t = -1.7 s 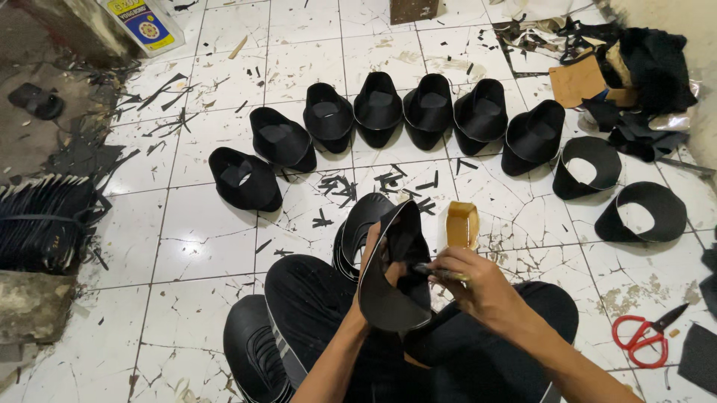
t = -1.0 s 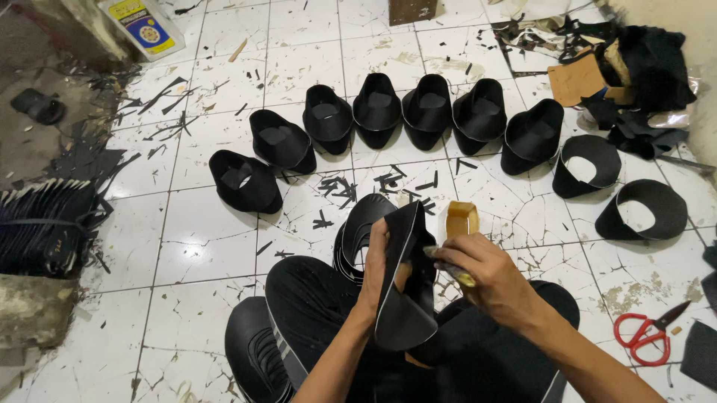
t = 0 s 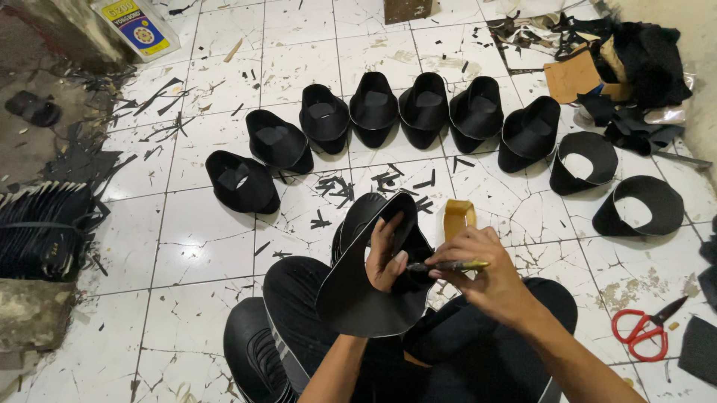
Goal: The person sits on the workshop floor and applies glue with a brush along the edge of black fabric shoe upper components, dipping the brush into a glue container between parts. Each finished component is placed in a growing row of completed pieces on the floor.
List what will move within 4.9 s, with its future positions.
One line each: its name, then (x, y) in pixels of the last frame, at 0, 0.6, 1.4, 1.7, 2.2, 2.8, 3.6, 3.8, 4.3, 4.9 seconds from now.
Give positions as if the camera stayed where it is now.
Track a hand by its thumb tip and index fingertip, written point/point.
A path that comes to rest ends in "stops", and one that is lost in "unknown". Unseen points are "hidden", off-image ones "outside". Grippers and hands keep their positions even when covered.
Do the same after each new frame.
glue brush with yellow handle tip: (448, 265) (449, 237) (485, 221) (461, 228) (482, 228) (472, 253) (475, 266) (470, 274) (467, 271) (461, 267)
black fabric shoe upper: (373, 271) (421, 292) (381, 294) (365, 294) (375, 263) (372, 258) (406, 325) (397, 318) (408, 322) (405, 306)
left hand: (403, 256)/(389, 217) (415, 256)/(389, 238) (410, 275)/(407, 284) (397, 278)/(387, 296) (395, 263)/(399, 277) (406, 272)/(412, 279) (397, 257)/(394, 269) (388, 255)/(391, 259) (378, 254)/(386, 256) (369, 249)/(368, 239)
right hand: (434, 282)/(430, 269) (431, 276)/(450, 214) (468, 226)/(471, 220) (452, 234)/(462, 229) (470, 238)/(471, 234) (454, 262)/(454, 250) (448, 271)/(448, 262) (442, 274)/(442, 264) (445, 276)/(444, 267) (447, 280)/(444, 275)

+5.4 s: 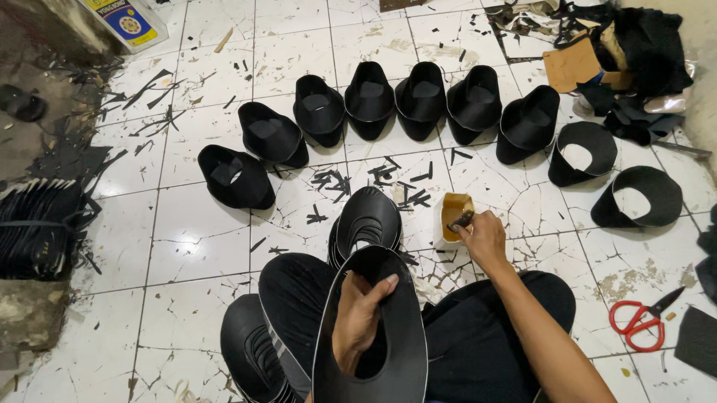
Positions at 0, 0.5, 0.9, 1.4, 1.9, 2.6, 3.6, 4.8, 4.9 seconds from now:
glue brush with yellow handle tip: (462, 219) (471, 222) (467, 253) (450, 225) (471, 254) (461, 217) (453, 246) (465, 213) (466, 210)
black fabric shoe upper: (371, 330) (366, 319) (392, 314) (396, 312) (367, 290) (383, 276) (359, 274) (341, 302) (346, 304)
left hand: (392, 279)/(387, 261) (382, 261)/(391, 264) (378, 258)/(396, 254) (377, 263)/(391, 253) (342, 236)/(353, 232) (400, 272)/(398, 253) (386, 262)/(374, 237) (373, 271)/(381, 276) (380, 273)/(390, 280)
right hand: (452, 224)/(462, 220) (459, 234)/(464, 229) (442, 258)/(443, 248) (434, 238)/(430, 237) (451, 262)/(446, 251) (437, 230)/(434, 221) (433, 257)/(433, 246) (455, 225)/(462, 224) (450, 225)/(449, 220)

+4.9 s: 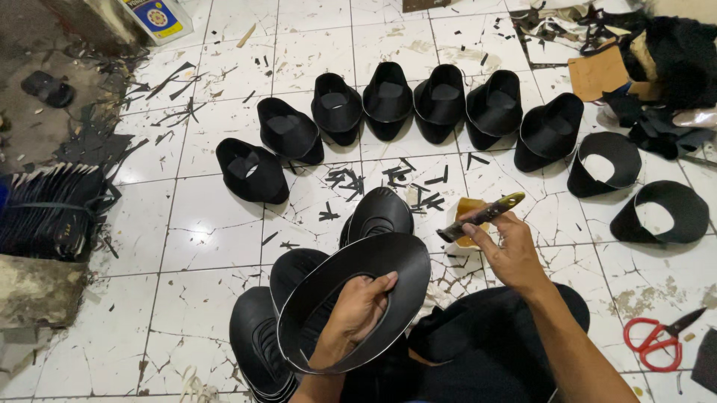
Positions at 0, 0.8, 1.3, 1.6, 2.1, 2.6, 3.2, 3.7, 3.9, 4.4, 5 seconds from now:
glue brush with yellow handle tip: (482, 216) (458, 247) (477, 248) (471, 251) (460, 280) (462, 292) (459, 305) (502, 265) (554, 268) (564, 283) (550, 289)
black fabric shoe upper: (354, 303) (351, 302) (363, 303) (370, 302) (379, 298) (373, 279) (343, 265) (420, 239) (476, 237) (598, 180) (620, 157)
left hand: (390, 274)/(400, 282) (380, 267)/(389, 276) (399, 274)/(385, 290) (405, 274)/(390, 296) (387, 256)/(385, 279) (377, 250)/(375, 250) (355, 237)/(353, 241) (395, 224)/(398, 229) (419, 214)/(439, 219) (588, 179)/(606, 175) (603, 170)/(622, 168)
right hand: (464, 231)/(463, 225) (444, 262)/(439, 255) (451, 254)/(450, 242) (442, 255)/(444, 242) (438, 287)/(436, 278) (441, 299)/(437, 290) (448, 317)/(443, 309) (446, 306)/(504, 246) (497, 295)/(564, 248) (533, 286)/(589, 275) (532, 280)/(580, 274)

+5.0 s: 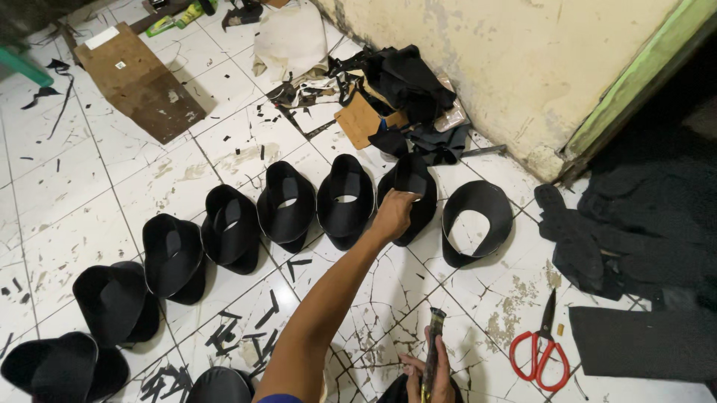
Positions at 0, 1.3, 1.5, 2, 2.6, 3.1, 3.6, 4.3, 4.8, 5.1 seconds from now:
glue brush with yellow handle tip: (431, 355) outside outside (336, 366) (317, 377) (348, 384) (327, 353) (319, 365) outside outside
black fabric shoe upper: (406, 199) (391, 217) stops
black fabric shoe upper: hidden (240, 402) outside outside outside outside outside outside outside outside
left hand: (410, 203)/(423, 193) outside (281, 402)/(265, 398) outside outside outside outside outside outside outside
right hand: (414, 354)/(446, 322) outside/(342, 392) outside/(330, 390) (324, 399)/(341, 345) outside/(307, 347) (325, 392)/(321, 336) outside/(317, 326) outside/(308, 338) outside outside

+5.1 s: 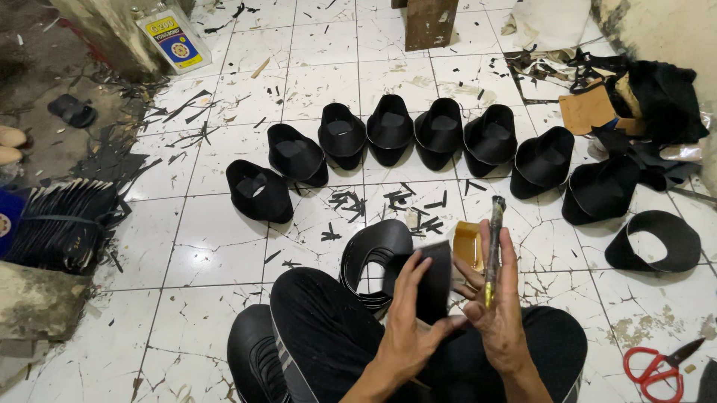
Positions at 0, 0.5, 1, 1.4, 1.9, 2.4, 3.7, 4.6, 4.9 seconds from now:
glue brush with yellow handle tip: (493, 250) (530, 243) (481, 251) (468, 260) (466, 251) (476, 255) (440, 297) (442, 287) (450, 282)
black fabric shoe upper: (426, 285) (441, 275) (419, 326) (384, 330) (387, 317) (355, 308) (382, 319) (382, 307) (380, 300)
left hand: (457, 318)/(425, 259) (382, 286)/(385, 277) (422, 292)/(419, 278) (402, 276)/(409, 269) (419, 301)/(416, 269) (390, 297)/(390, 276) (403, 283)/(406, 268) (399, 283)/(392, 247) (402, 277)/(397, 250)
right hand: (453, 291)/(503, 228) (494, 272)/(520, 221) (455, 280)/(486, 230) (438, 287)/(463, 236) (442, 285)/(468, 233) (467, 257)/(477, 252) (447, 296)/(427, 275) (440, 290)/(428, 271) (431, 284)/(426, 266)

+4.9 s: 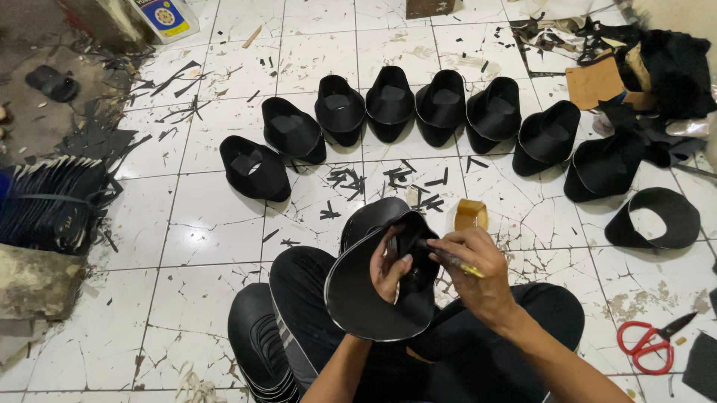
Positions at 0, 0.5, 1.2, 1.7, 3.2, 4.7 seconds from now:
glue brush with yellow handle tip: (453, 260) (448, 257) (490, 222) (481, 228) (455, 249) (486, 222)
black fabric shoe upper: (381, 278) (358, 266) (364, 270) (339, 290) (403, 305) (391, 315)
left hand: (404, 255)/(399, 228) (392, 257)/(402, 233) (388, 256)/(368, 248) (384, 270)/(379, 266) (395, 263)/(400, 260) (383, 256)/(377, 245)
right hand: (433, 261)/(429, 244) (426, 267)/(421, 250) (482, 225)/(483, 211) (471, 231)/(480, 226) (441, 261)/(443, 253) (474, 231)/(470, 230)

